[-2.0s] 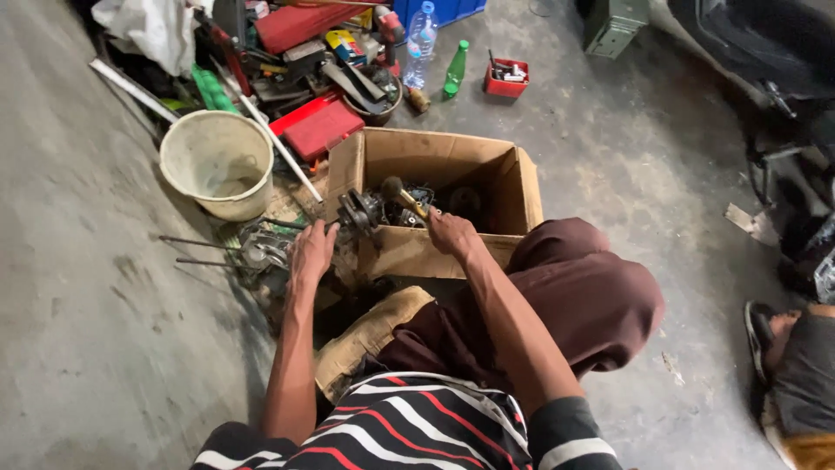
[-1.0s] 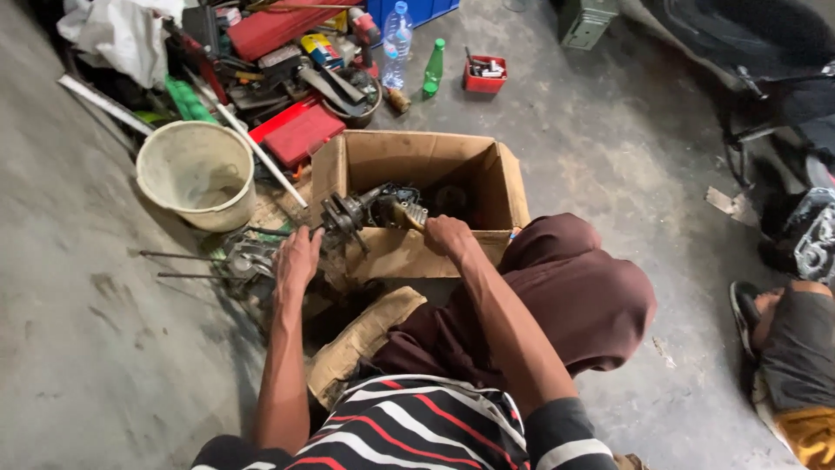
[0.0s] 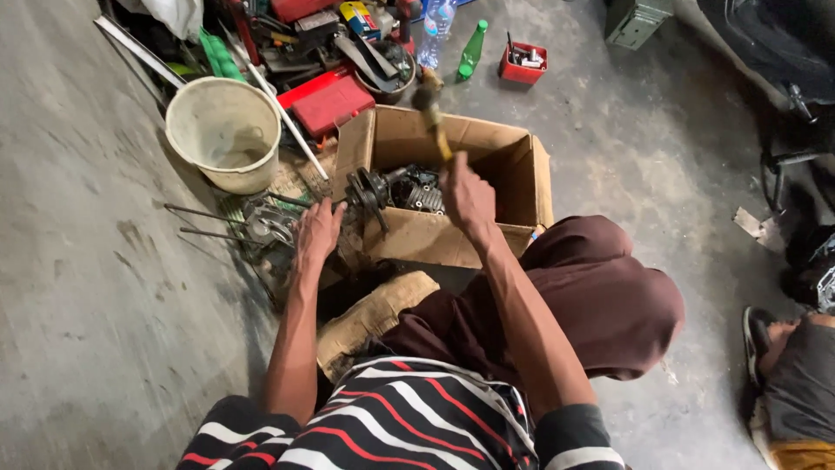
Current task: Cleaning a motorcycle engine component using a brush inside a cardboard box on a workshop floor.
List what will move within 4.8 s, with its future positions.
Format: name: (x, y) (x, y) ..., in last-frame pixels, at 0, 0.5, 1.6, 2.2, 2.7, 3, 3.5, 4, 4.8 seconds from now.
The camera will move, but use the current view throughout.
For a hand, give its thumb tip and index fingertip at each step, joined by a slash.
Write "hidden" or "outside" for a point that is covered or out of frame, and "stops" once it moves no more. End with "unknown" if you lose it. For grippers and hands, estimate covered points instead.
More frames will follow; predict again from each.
wooden-handled paintbrush: (436, 125) (415, 183) (416, 185) (412, 180) (440, 159) (439, 174) (419, 180) stops
right hand: (442, 180)/(451, 171) (429, 213)/(442, 211) (426, 197)/(445, 201) (420, 190)/(440, 197) (446, 180)/(463, 190) (446, 187)/(462, 197) (431, 192)/(448, 198) (427, 187)/(449, 196) (426, 184)/(442, 188)

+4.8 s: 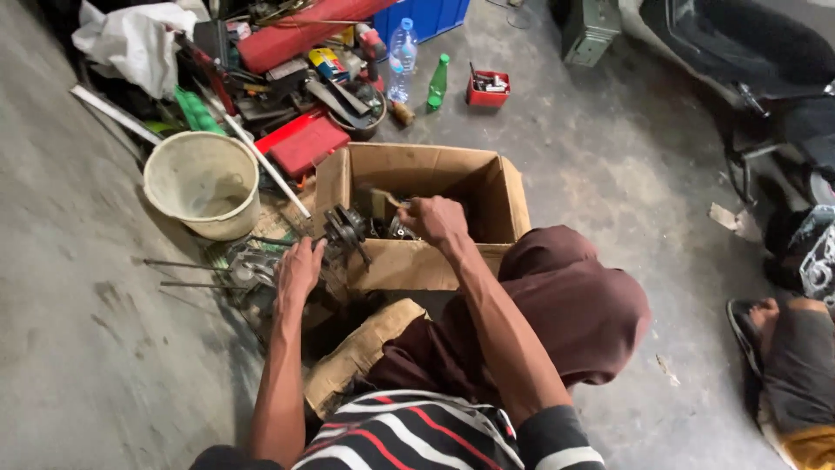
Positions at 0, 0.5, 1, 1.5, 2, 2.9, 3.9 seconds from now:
wooden-handled paintbrush: (390, 204) (400, 195) (420, 181) (425, 183) (422, 183) (400, 192) (381, 202)
right hand: (401, 210)/(418, 213) (409, 208)/(429, 215) (423, 198)/(444, 207) (427, 198)/(447, 208) (426, 198)/(446, 208) (410, 206)/(432, 214) (397, 213)/(417, 216)

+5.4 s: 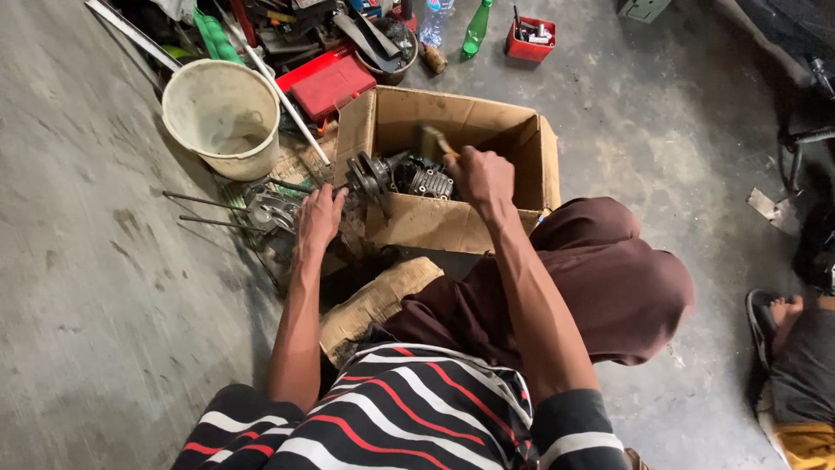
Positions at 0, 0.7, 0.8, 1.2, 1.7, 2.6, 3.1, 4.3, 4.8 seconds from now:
wooden-handled paintbrush: (440, 145) (418, 157) (433, 153) (418, 164) (420, 158) stops
right hand: (442, 161)/(464, 172) (429, 172)/(449, 179) (443, 165)/(463, 175) (432, 174)/(449, 179) stops

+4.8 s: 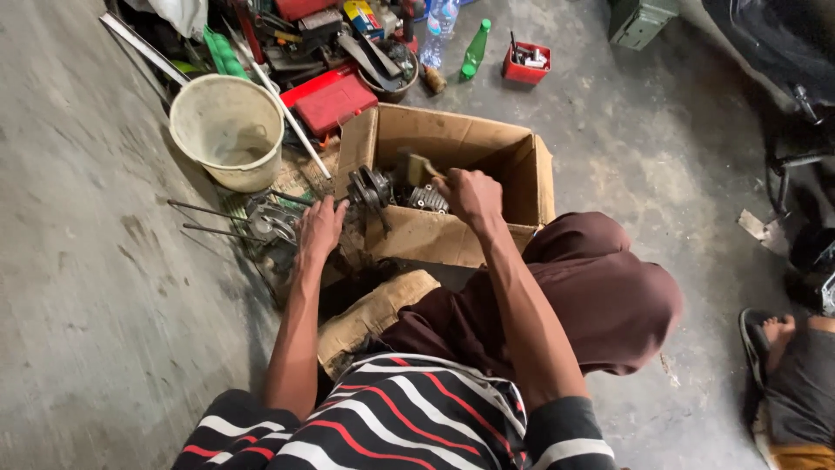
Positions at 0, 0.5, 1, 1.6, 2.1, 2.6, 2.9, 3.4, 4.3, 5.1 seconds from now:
wooden-handled paintbrush: (424, 168) (411, 173) (412, 168) (427, 164) (423, 168) (412, 168) (444, 150) (451, 156) (434, 164) (416, 165)
right hand: (433, 181)/(452, 190) (422, 183)/(441, 186) (421, 179)/(441, 188) (438, 177)/(457, 186) (432, 182)/(449, 187) (427, 184)/(445, 187) (449, 172)/(468, 181) (452, 175)/(470, 182) (442, 180)/(460, 188) (428, 180)/(446, 186)

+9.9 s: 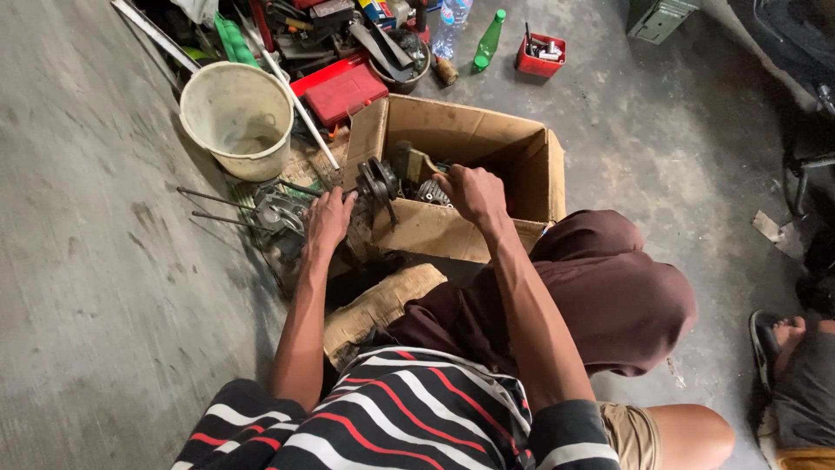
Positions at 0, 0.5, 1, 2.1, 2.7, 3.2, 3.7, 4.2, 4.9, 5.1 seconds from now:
wooden-handled paintbrush: (423, 164) (423, 167) (421, 164) (423, 162) (438, 160) (432, 162) (427, 162) (422, 164) (453, 150) (448, 153)
right hand: (438, 179)/(456, 188) (438, 180)/(455, 185) (435, 179)/(452, 185) (437, 177)/(456, 185) (446, 174)/(466, 185) (443, 177)/(461, 184) (438, 177)/(458, 184) (437, 180)/(456, 186) (461, 168)/(479, 178) (456, 170)/(475, 181)

